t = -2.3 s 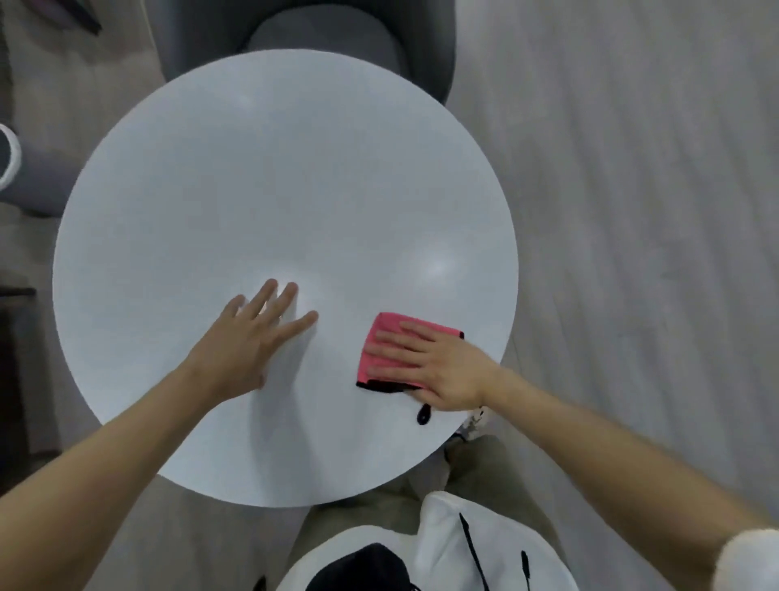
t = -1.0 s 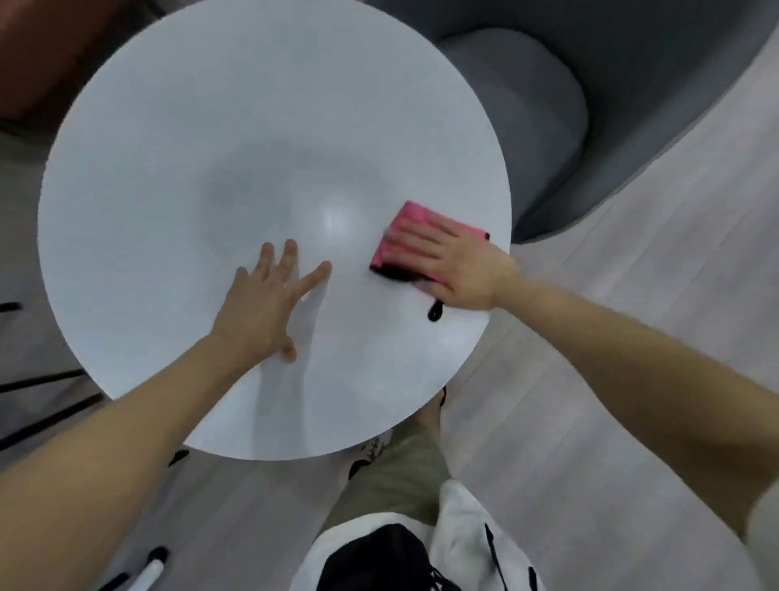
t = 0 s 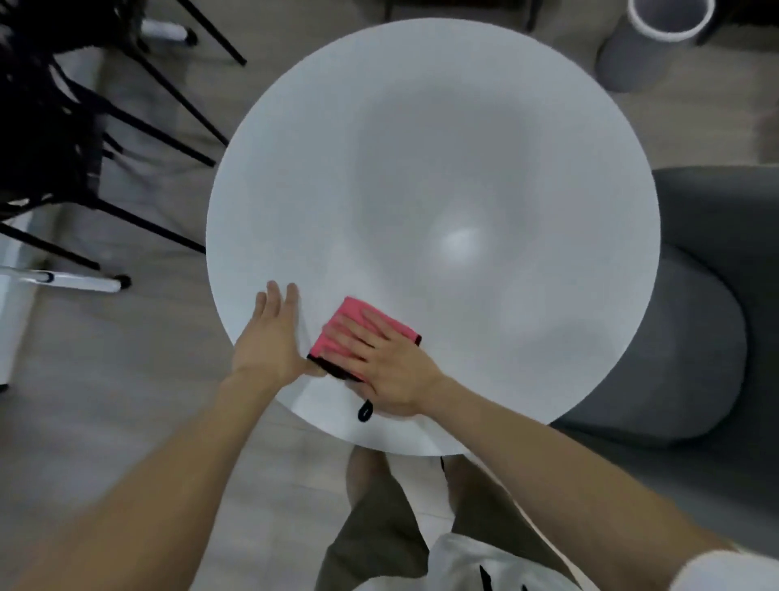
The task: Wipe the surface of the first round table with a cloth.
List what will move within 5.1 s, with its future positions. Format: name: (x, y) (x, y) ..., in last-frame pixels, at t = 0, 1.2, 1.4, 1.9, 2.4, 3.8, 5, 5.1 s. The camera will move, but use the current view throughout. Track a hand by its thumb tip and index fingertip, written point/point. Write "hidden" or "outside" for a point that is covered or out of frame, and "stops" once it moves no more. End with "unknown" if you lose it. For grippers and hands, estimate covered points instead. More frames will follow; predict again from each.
pink cloth with black trim: (362, 341) (457, 325) (425, 342) (320, 370) (231, 385) outside outside outside
left hand: (334, 369)/(286, 279) (334, 370)/(291, 276) (325, 362)/(305, 293) (316, 366)/(330, 346) (202, 399)/(242, 372) outside outside outside
right hand: (345, 377)/(320, 346) (433, 340)/(428, 303) (425, 355)/(406, 321) (306, 398)/(315, 340) (386, 370)/(377, 347) outside outside outside

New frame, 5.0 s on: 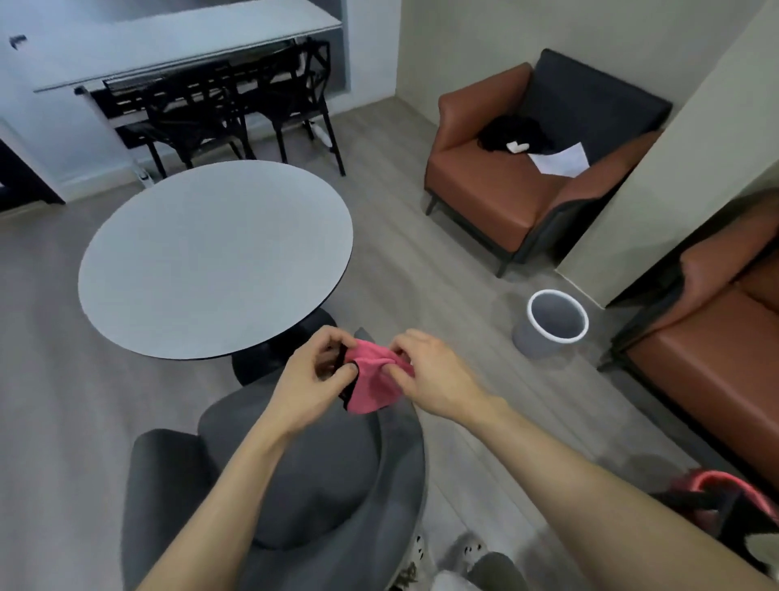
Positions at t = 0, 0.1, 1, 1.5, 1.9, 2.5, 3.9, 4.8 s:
pink cloth with black trim: (371, 375) (375, 359) (375, 274) (348, 238) (340, 235) (372, 257) (343, 267) (348, 248)
left hand: (356, 367)/(357, 348) (368, 367)/(364, 334) (361, 262)/(349, 270) (365, 241)/(344, 239) (324, 233)/(318, 233) (334, 280)/(316, 262) (317, 302)/(316, 245) (315, 303)/(315, 245)
right hand: (385, 366)/(395, 363) (384, 345)/(396, 347) (390, 267)/(397, 260) (360, 225)/(347, 231) (356, 236)/(348, 236) (373, 262)/(379, 258) (342, 266)/(348, 252) (344, 251)/(355, 239)

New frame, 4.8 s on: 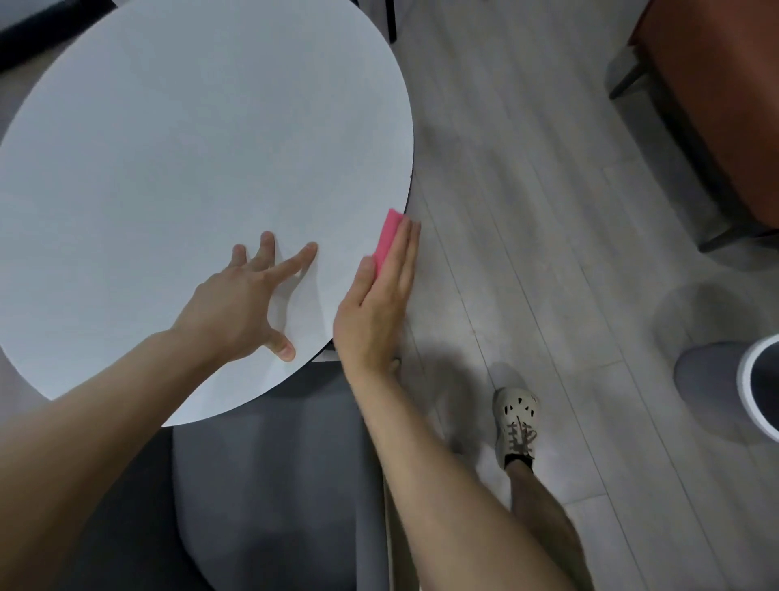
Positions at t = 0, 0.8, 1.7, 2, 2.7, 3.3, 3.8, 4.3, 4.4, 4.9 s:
pink cloth with black trim: (388, 246) (379, 261) (401, 99) (393, 66) (349, 4) (356, 14) outside outside outside outside
left hand: (297, 351)/(317, 226) (296, 350)/(315, 228) (344, 95)/(339, 65) (343, 99)/(337, 70) (345, 106)/(330, 73) (310, 64)/(308, 55) (239, 28)/(210, 27) (239, 30)/(208, 29) (239, 28)/(208, 28) (243, 39)/(209, 32)
right hand: (376, 254)/(410, 222) (368, 272)/(393, 231) (404, 110)/(409, 79) (394, 71)/(394, 41) (356, 7)/outside (360, 26)/outside outside outside outside outside

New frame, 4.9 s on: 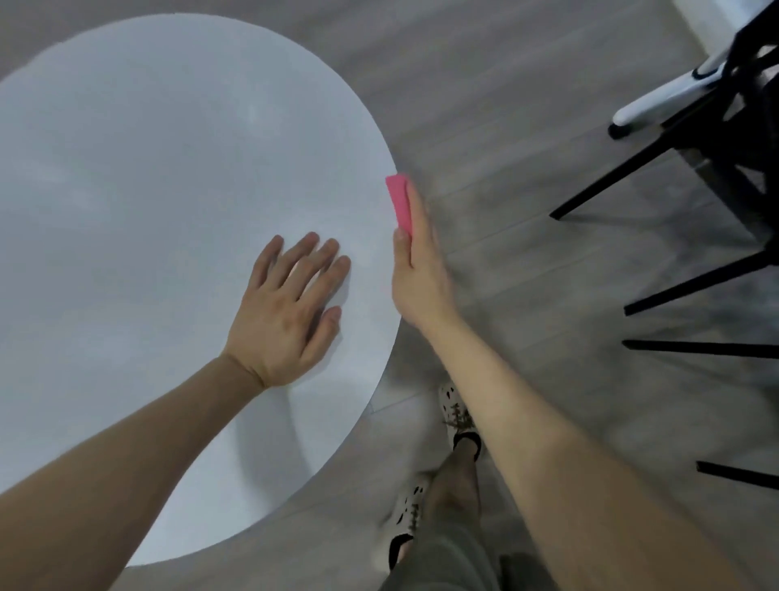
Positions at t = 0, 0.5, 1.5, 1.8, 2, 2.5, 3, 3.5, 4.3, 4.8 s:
pink cloth with black trim: (400, 206) (385, 153) (284, 43) (307, 61) (216, 24) (164, 23) (90, 46) (47, 60) (22, 68) outside
left hand: (330, 298)/(338, 250) (340, 241)/(341, 235) (301, 122)/(285, 93) (304, 126)/(288, 97) (306, 131)/(287, 94) (303, 132)/(287, 98) (105, 88)/(66, 93) (112, 96)/(71, 101) (123, 103)/(77, 106) (131, 110)/(82, 109)
right hand: (400, 224)/(410, 181) (392, 172)/(392, 125) (294, 46)/(277, 16) (317, 74)/(295, 35) (231, 24)/(202, 1) (173, 9)/(154, 10) (103, 34)/(76, 37) (50, 48)/(25, 59) (29, 63)/outside outside

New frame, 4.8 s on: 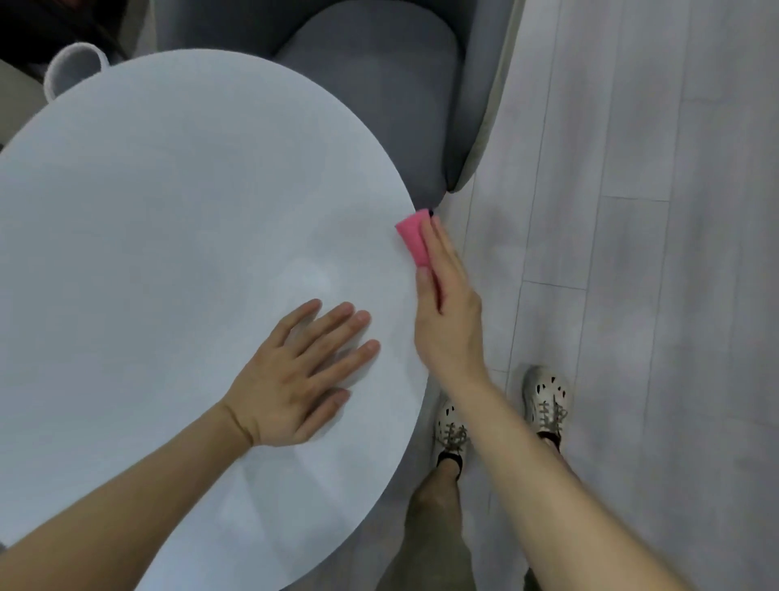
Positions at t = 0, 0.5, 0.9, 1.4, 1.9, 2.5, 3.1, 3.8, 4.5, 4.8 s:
pink cloth with black trim: (419, 244) (409, 214) (334, 98) (285, 67) (242, 57) (185, 55) (136, 68) (104, 86) (184, 58) (304, 86)
left hand: (343, 376)/(370, 329) (311, 149)/(287, 124) (308, 135)/(274, 115) (308, 141)/(272, 120) (311, 135)/(279, 125) (312, 145)/(281, 133) (189, 115)/(159, 120) (199, 116)/(170, 126) (194, 109)/(166, 120) (206, 113)/(173, 114)
right hand: (420, 262)/(425, 212) (415, 231)/(411, 179) (352, 99)/(327, 65) (303, 67)/(277, 39) (258, 49)/(228, 31) (202, 48)/(169, 43) (153, 61)/(121, 59) (113, 79)/(87, 88) (205, 60)/(164, 49) (324, 92)/(293, 66)

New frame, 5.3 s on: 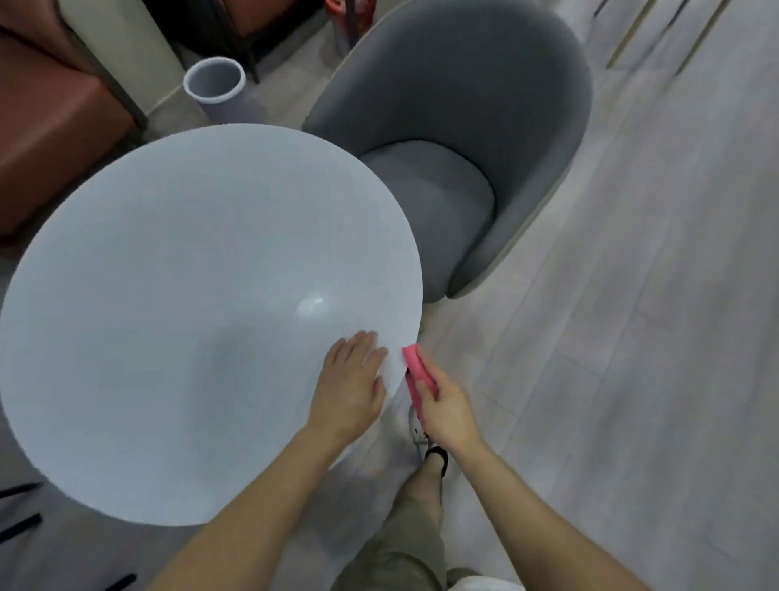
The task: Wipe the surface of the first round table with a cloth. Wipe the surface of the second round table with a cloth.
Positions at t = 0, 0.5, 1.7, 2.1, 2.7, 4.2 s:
pink cloth with black trim: (419, 378) outside outside outside hidden hidden
left hand: (376, 378)/(380, 353) (300, 578)/(324, 545) outside unknown
right hand: (422, 379)/(417, 346) outside/(342, 581) outside unknown

